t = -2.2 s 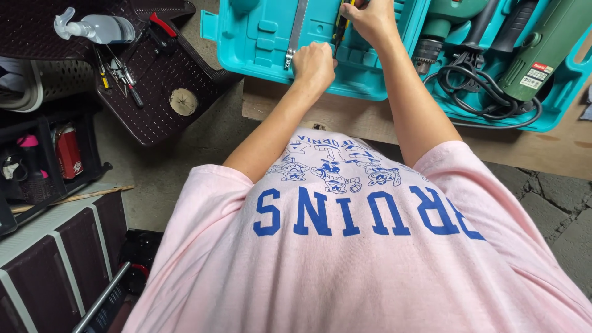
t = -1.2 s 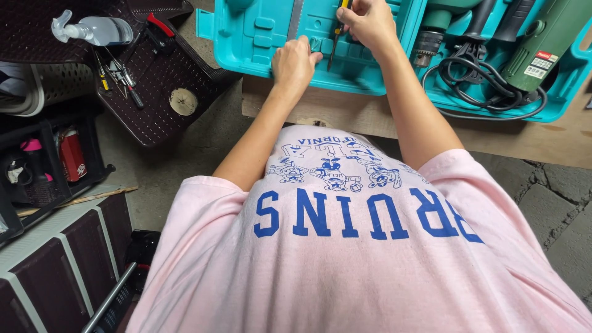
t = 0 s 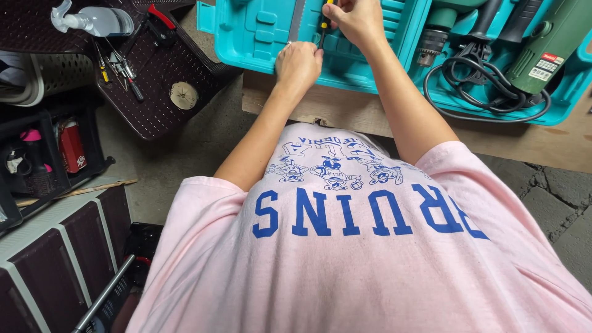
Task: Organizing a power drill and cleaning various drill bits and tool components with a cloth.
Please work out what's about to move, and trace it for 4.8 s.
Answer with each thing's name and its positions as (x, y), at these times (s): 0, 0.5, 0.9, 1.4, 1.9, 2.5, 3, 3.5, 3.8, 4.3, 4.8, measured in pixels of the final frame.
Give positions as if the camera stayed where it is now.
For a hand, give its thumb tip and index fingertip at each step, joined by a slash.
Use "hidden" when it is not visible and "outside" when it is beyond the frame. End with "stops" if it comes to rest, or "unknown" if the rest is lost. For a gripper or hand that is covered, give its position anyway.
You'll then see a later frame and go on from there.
yellow and black screwdriver: (325, 22) (325, 25) (323, 27) (324, 27) (325, 30) (325, 31) (326, 29) (330, 34) (337, 32) stops
metal saw blade with clamp end: (297, 19) (297, 19) (297, 19) (297, 19) (297, 19) (297, 19) (297, 19) (297, 19) (297, 19) (312, 14) (348, 20)
left hand: (320, 50)/(313, 57) (319, 56)/(315, 58) (316, 61)/(315, 62) (323, 62)/(313, 61) (319, 65)/(309, 63) (320, 65)/(310, 63) (323, 63)/(310, 62) (324, 66)/(308, 65) (317, 55)/(301, 56) (307, 37)/(297, 30) (317, 33)/(317, 33)
right hand: (324, 7)/(333, 11) (323, 11)/(334, 11) (317, 14)/(332, 8) (320, 19)/(332, 7) (319, 5)/(328, 11) (316, 5)/(327, 4) (327, 2)/(328, 6) (324, 9)/(335, 5) (349, 15)/(354, 4) (369, 23)/(368, 20) (379, 28)/(394, 2)

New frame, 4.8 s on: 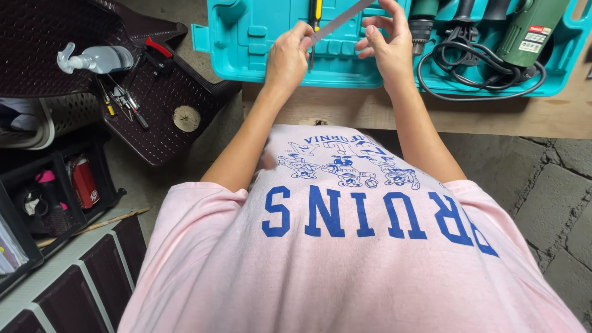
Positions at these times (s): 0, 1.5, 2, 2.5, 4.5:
metal saw blade with clamp end: (337, 21) hidden hidden outside outside
right hand: (368, 27)/(381, 1) (393, 28)/(391, 27) (400, 24)/(397, 25) (387, 25)/(384, 25) (325, 37)/(324, 38)

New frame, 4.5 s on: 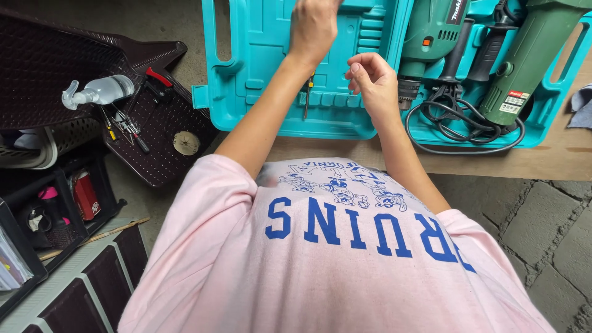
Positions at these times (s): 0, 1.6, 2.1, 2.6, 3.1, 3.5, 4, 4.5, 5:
metal saw blade with clamp end: (346, 6) hidden (350, 29) (318, 53) (276, 46) (325, 74) (349, 64) (339, 41) (340, 36)
right hand: (352, 63)/(350, 63) (415, 45)/(410, 29) (413, 61)/(405, 53) (407, 65)/(398, 57) (397, 65)/(387, 59) (382, 68)/(384, 48) (398, 53)/(405, 33) (375, 62)/(370, 54) (372, 62)/(368, 55)

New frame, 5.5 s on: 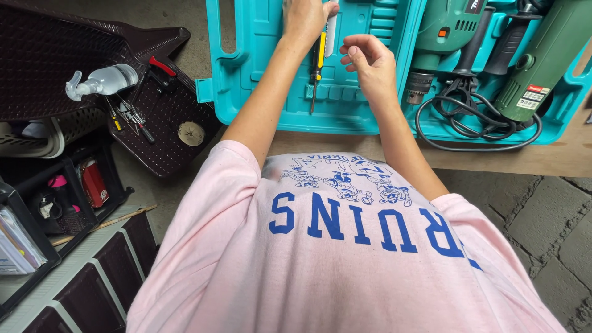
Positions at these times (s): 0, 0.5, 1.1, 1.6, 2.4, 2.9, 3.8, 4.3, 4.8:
metal saw blade with clamp end: (332, 19) outside outside outside outside outside outside (331, 33) (335, 43)
left hand: (338, 4)/(328, 1) (278, 41)/(271, 31) (220, 146)/(221, 144) (153, 229)/(158, 225) (98, 220)/(103, 215) (127, 164)/(133, 162) (283, 83)/(283, 85) (284, 78)/(284, 82) (278, 73)/(279, 76)
right hand: (350, 48)/(346, 39) (339, 55)/(334, 49) (273, 110)/(265, 96) (176, 177)/(166, 164) (115, 192)/(112, 188) (160, 151)/(156, 145) (341, 56)/(342, 56) (329, 51)/(336, 53) (335, 54)/(340, 59)

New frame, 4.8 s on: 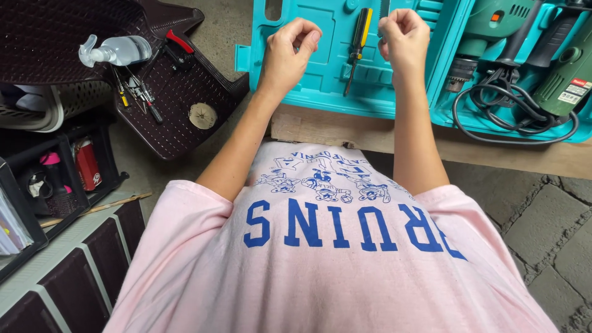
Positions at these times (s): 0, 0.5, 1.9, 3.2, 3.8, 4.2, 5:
metal saw blade with clamp end: (385, 6) (325, 31) (326, 65) (314, 56) (326, 65) stops
left hand: (319, 32)/(317, 37) (323, 38)/(318, 32) (296, 50)/(300, 49) (292, 39)/(294, 43) (309, 52)/(309, 52) (308, 57)/(305, 51) (302, 57)/(303, 52)
right hand: (383, 19)/(387, 26) (326, 65)/(333, 66) (379, 70)/(384, 71) (379, 73)/(379, 70) (350, 69)/(349, 61) stops

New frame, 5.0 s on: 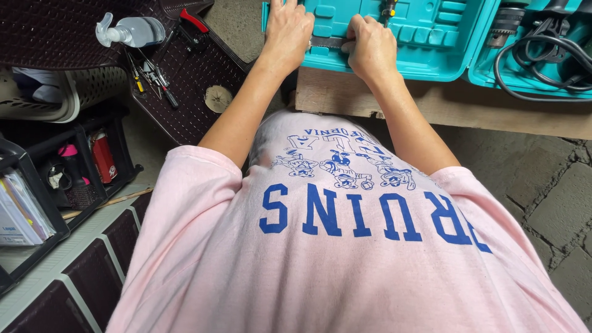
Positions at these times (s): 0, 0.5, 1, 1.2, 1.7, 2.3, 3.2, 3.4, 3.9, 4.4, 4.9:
metal saw blade with clamp end: (328, 43) (328, 42) (327, 43) (331, 48) (329, 48) (329, 43) (329, 61) (331, 62) (351, 60) (370, 23) (370, 23)
left hand: (300, 36)/(301, 31) (303, 38)/(303, 31) (308, 35)/(304, 30) (300, 31)/(302, 31) (299, 30)/(301, 33) (297, 34)/(298, 31) (308, 43)/(306, 31) (307, 45)/(306, 31) (309, 46)/(304, 44) (308, 59)/(304, 61) (235, 134)/(237, 132)
right hand: (348, 45)/(354, 38) (348, 46)/(354, 42) (347, 39)/(354, 38) (348, 45)/(354, 38) (351, 40)/(348, 33) (329, 33)/(340, 30) (332, 54)/(326, 22) (332, 56)/(326, 25) (352, 47)/(351, 22) (350, 51)/(344, 47) (309, 63)/(305, 63)

